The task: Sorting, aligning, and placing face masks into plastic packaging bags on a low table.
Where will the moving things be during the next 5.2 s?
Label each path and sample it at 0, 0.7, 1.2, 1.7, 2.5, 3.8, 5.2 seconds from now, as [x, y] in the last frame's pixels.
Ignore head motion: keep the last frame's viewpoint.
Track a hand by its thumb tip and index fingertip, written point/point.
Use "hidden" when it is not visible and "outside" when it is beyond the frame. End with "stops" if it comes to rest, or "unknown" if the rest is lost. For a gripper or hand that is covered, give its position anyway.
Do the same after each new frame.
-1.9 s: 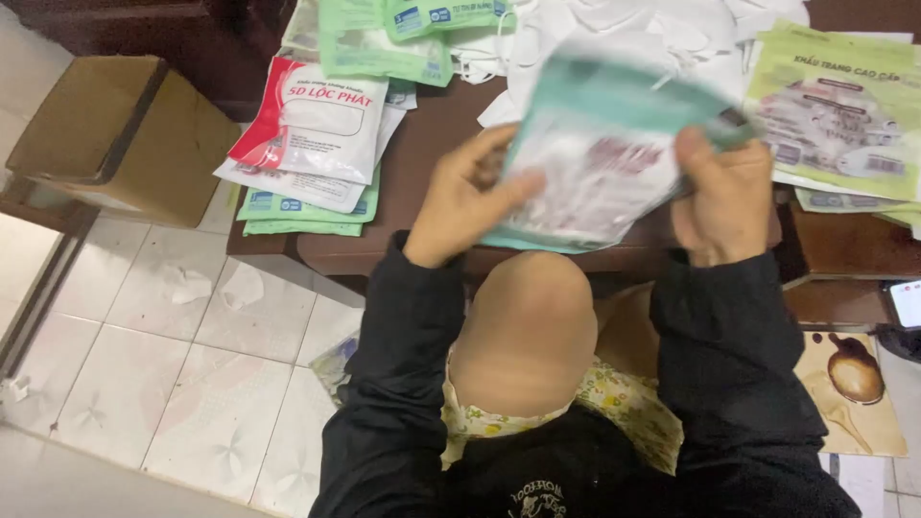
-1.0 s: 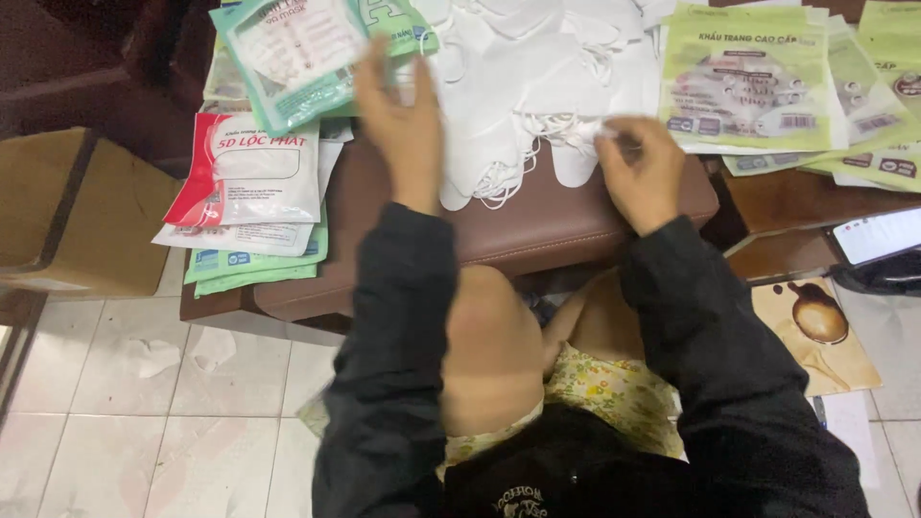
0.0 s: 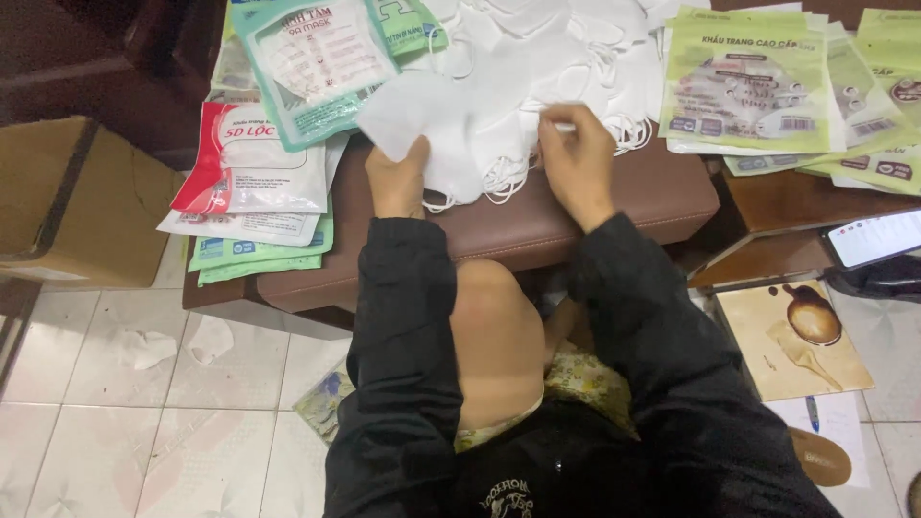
teal mask package: [317, 60] [317, 60] [317, 60] [317, 60] [317, 60] outside [372, 3]
stack of white face masks: [424, 127] [433, 128] [453, 90] [465, 86] [495, 94] [511, 204] [473, 74]
white face mask: hidden [515, 102] [553, 98] [469, 86] hidden hidden hidden
left hand: [422, 141]/[397, 128] [425, 140]/[424, 110] [415, 52]/[442, 70] [442, 75]/[404, 49] [467, 99]/[467, 87] [488, 195]/[498, 185] [444, 57]/[452, 52]
right hand: [544, 128]/[544, 115] [542, 108]/[526, 93] [594, 54]/[578, 43] [534, 84]/[531, 65] [548, 45]/[555, 37] outside [623, 4]/outside

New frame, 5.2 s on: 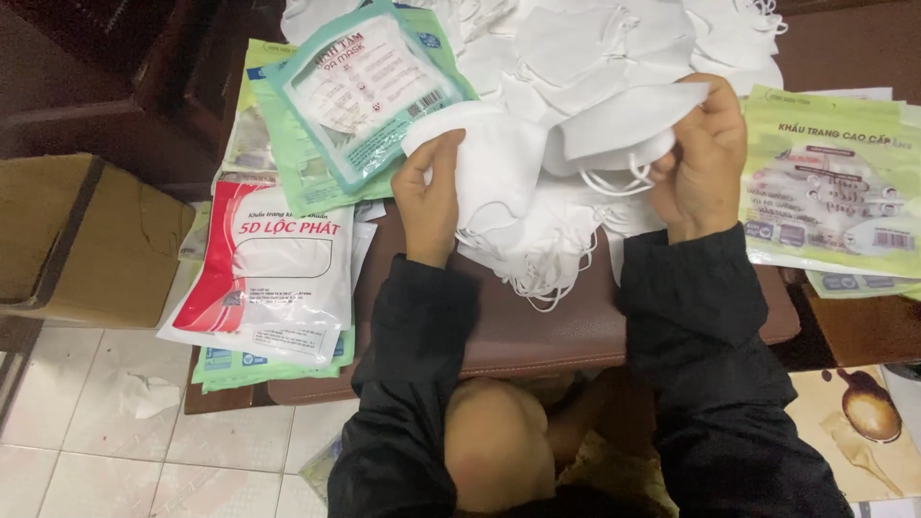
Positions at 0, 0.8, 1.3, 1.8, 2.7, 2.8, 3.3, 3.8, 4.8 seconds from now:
stack of white face masks: [486, 165] [463, 159] [457, 162] [461, 168] [474, 165] [470, 165] [510, 195] [501, 183] [502, 179]
white face mask: [622, 127] [470, 152] hidden hidden hidden hidden hidden hidden hidden
white face mask: hidden hidden [573, 150] [565, 167] [477, 161] [471, 161] hidden hidden hidden
white face mask: hidden hidden hidden hidden [570, 163] [562, 170] [530, 182] [507, 172] hidden
left hand: [452, 147]/[461, 137] [420, 146]/[391, 125] [425, 162]/[439, 152] [427, 164]/[440, 151] [440, 159]/[402, 114] [434, 159]/[437, 138] [478, 161]/[485, 152] [452, 158]/[461, 142] [470, 164]/[431, 121]
right hand: [681, 99]/[684, 84] [523, 205]/[528, 161] [629, 113]/[626, 98] [589, 149]/[600, 131] [577, 199]/[587, 177] [581, 181]/[584, 173] [571, 153]/[576, 143] [601, 180]/[593, 156] [591, 151]/[601, 112]

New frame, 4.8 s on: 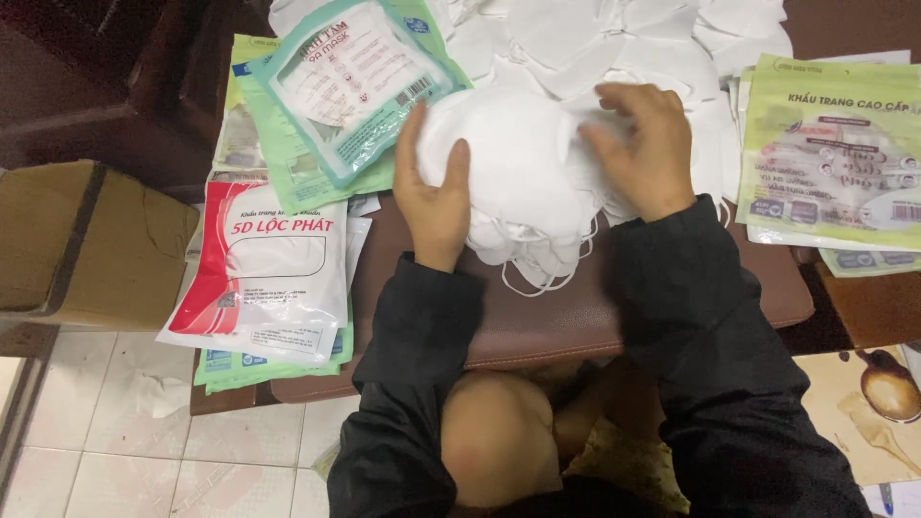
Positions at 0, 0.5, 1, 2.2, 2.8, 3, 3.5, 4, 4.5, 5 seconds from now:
stack of white face masks: [497, 165] [489, 157] [484, 149] [492, 156] [501, 164] [509, 175] [528, 173] [527, 175] [530, 178] [516, 166]
white face mask: [511, 151] [504, 145] [495, 140] hidden hidden hidden hidden hidden hidden hidden
white face mask: hidden hidden [595, 116] [499, 124] [506, 139] hidden hidden hidden hidden hidden
white face mask: hidden hidden hidden [605, 120] [659, 46] [549, 116] [529, 152] [527, 153] hidden hidden
white face mask: hidden hidden hidden hidden hidden hidden [622, 120] [638, 86] [549, 133] [507, 133]
left hand: [462, 151]/[420, 108] [444, 137]/[441, 122] [441, 134]/[439, 121] [449, 145]/[441, 136] [460, 152]/[452, 121] [481, 151]/[481, 130] [474, 157]/[480, 140] [477, 159]/[481, 142] [479, 136]/[497, 118] [475, 156]/[441, 97]
right hand: [589, 133]/[598, 92] [586, 173]/[581, 149] [571, 174]/[569, 155] [593, 170]/[606, 113] [673, 78]/[689, 69] [584, 138]/[573, 116] [638, 117]/[649, 96] [686, 90]/[697, 83] [596, 146]/[613, 143] [632, 118]/[679, 88]

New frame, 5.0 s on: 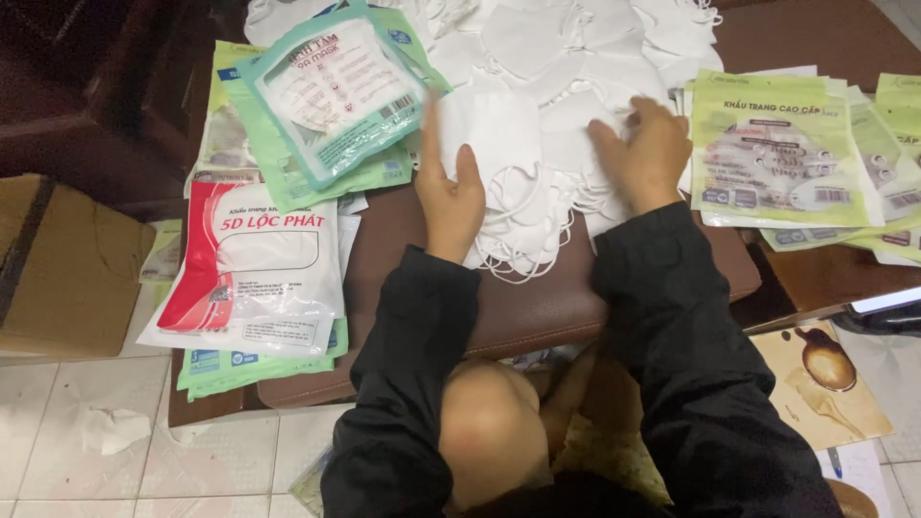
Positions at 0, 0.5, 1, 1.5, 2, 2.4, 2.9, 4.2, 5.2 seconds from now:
stack of white face masks: [501, 165] [502, 166] [502, 172] [522, 186] [514, 206] [540, 225] [519, 211] [443, 247] [483, 238]
white face mask: [583, 129] [621, 72] [494, 147] hidden hidden hidden hidden hidden hidden
white face mask: hidden hidden [587, 122] [632, 98] [668, 119] [701, 118] [646, 139] hidden hidden
white face mask: hidden hidden hidden hidden hidden hidden hidden [542, 141] [478, 227]
left hand: [463, 158]/[434, 103] [490, 144]/[486, 134] [474, 161]/[420, 102] [504, 192]/[494, 158] [480, 201]/[473, 183] [501, 211]/[521, 191] [475, 213]/[457, 198] [403, 277]/[333, 250] [447, 245]/[443, 217]
right hand: [596, 128]/[634, 104] [659, 92]/[666, 82] [589, 133]/[616, 106] [661, 121]/[682, 109] [684, 157]/[678, 132] [725, 171]/[708, 132] [700, 165]/[695, 162] [573, 164]/[588, 143] [588, 142]/[619, 115]

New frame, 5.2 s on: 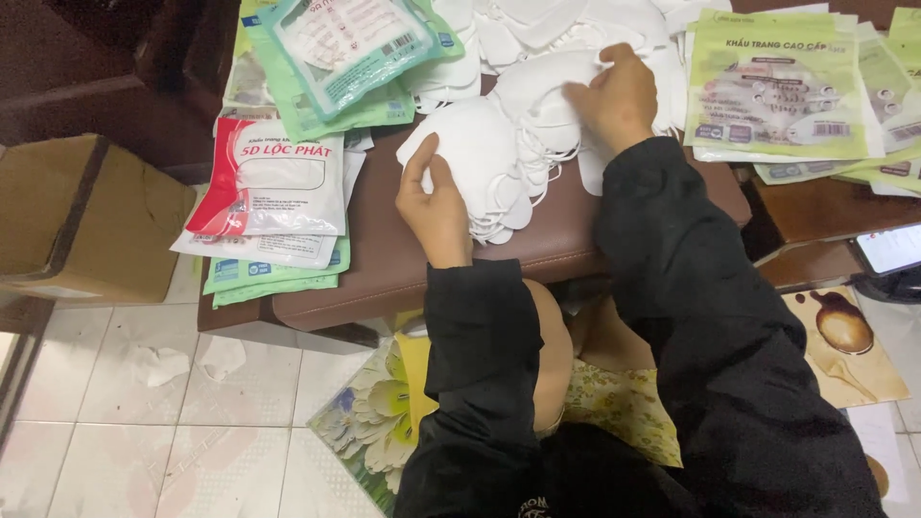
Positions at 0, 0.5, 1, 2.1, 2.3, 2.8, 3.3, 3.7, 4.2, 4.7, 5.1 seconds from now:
stack of white face masks: [472, 161] [478, 165] [486, 163] [486, 163] [483, 161] [483, 160] [494, 157] [474, 149] [485, 140] [483, 109] [482, 116]
white face mask: [547, 83] [542, 81] [490, 140] hidden hidden hidden hidden hidden hidden hidden hidden
white face mask: hidden hidden hidden hidden [550, 89] [557, 85] [497, 120] [471, 133] hidden hidden hidden
white face mask: hidden hidden hidden hidden hidden hidden hidden [561, 86] [561, 86] [571, 81] [608, 86]
left hand: [440, 166]/[437, 142] [449, 160]/[448, 141] [448, 146]/[448, 141] [448, 159]/[442, 150] [443, 164]/[433, 151] [443, 168]/[400, 134] [445, 132]/[458, 129] [428, 150]/[434, 144] [440, 145]/[445, 135] [438, 97]/[438, 91] [439, 102]/[441, 96]
right hand: [574, 88]/[602, 62] [574, 97]/[585, 95] [526, 147]/[538, 153] [544, 139]/[534, 100] [573, 108]/[605, 65] [605, 82]/[611, 75] [542, 107]/[548, 101] [571, 113]/[607, 72] [572, 108]/[616, 59] [602, 74]/[615, 62] [659, 65]/[662, 67]

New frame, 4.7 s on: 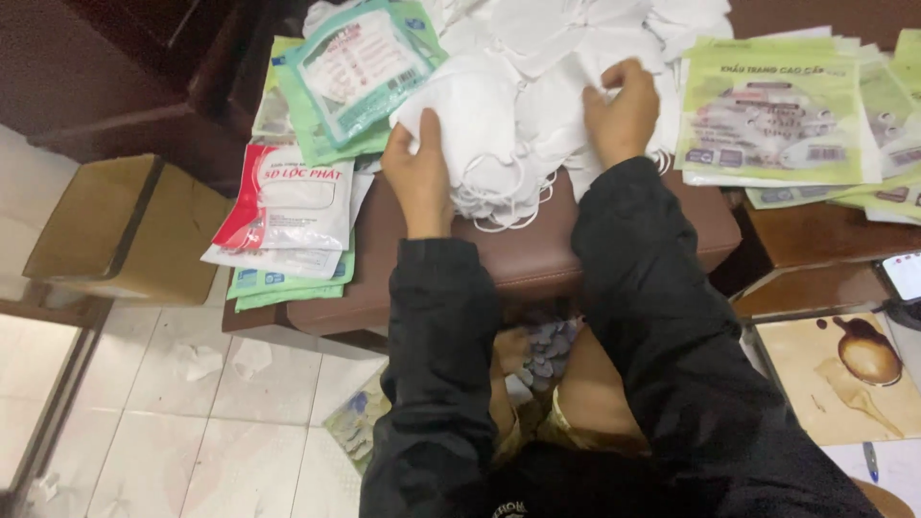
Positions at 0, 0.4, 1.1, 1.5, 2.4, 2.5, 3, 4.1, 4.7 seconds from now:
stack of white face masks: [472, 129] [477, 134] [489, 143] [486, 153] [486, 150] [486, 149] [477, 150] [483, 153] [476, 148]
white face mask: [564, 101] [595, 107] [489, 125] hidden hidden hidden hidden hidden hidden
white face mask: hidden hidden [574, 110] [578, 101] [488, 136] [488, 136] hidden hidden hidden
white face mask: hidden hidden hidden hidden [564, 101] [569, 98] [549, 64] [482, 136] hidden
white face mask: hidden hidden hidden hidden hidden hidden hidden [547, 73] [471, 128]
left hand: [429, 119]/[432, 113] [435, 122]/[439, 116] [448, 125]/[449, 122] [452, 130]/[447, 126] [448, 140]/[446, 113] [446, 141]/[454, 123] [442, 117]/[447, 119] [458, 121]/[456, 123] [461, 142]/[406, 87]
right hand: [595, 94]/[606, 84] [644, 87]/[648, 89] [600, 100]/[641, 75] [621, 80]/[627, 78] [580, 110]/[608, 85] [583, 118]/[611, 93] [582, 84]/[591, 73] [590, 78]/[586, 79] [590, 111]/[630, 67]

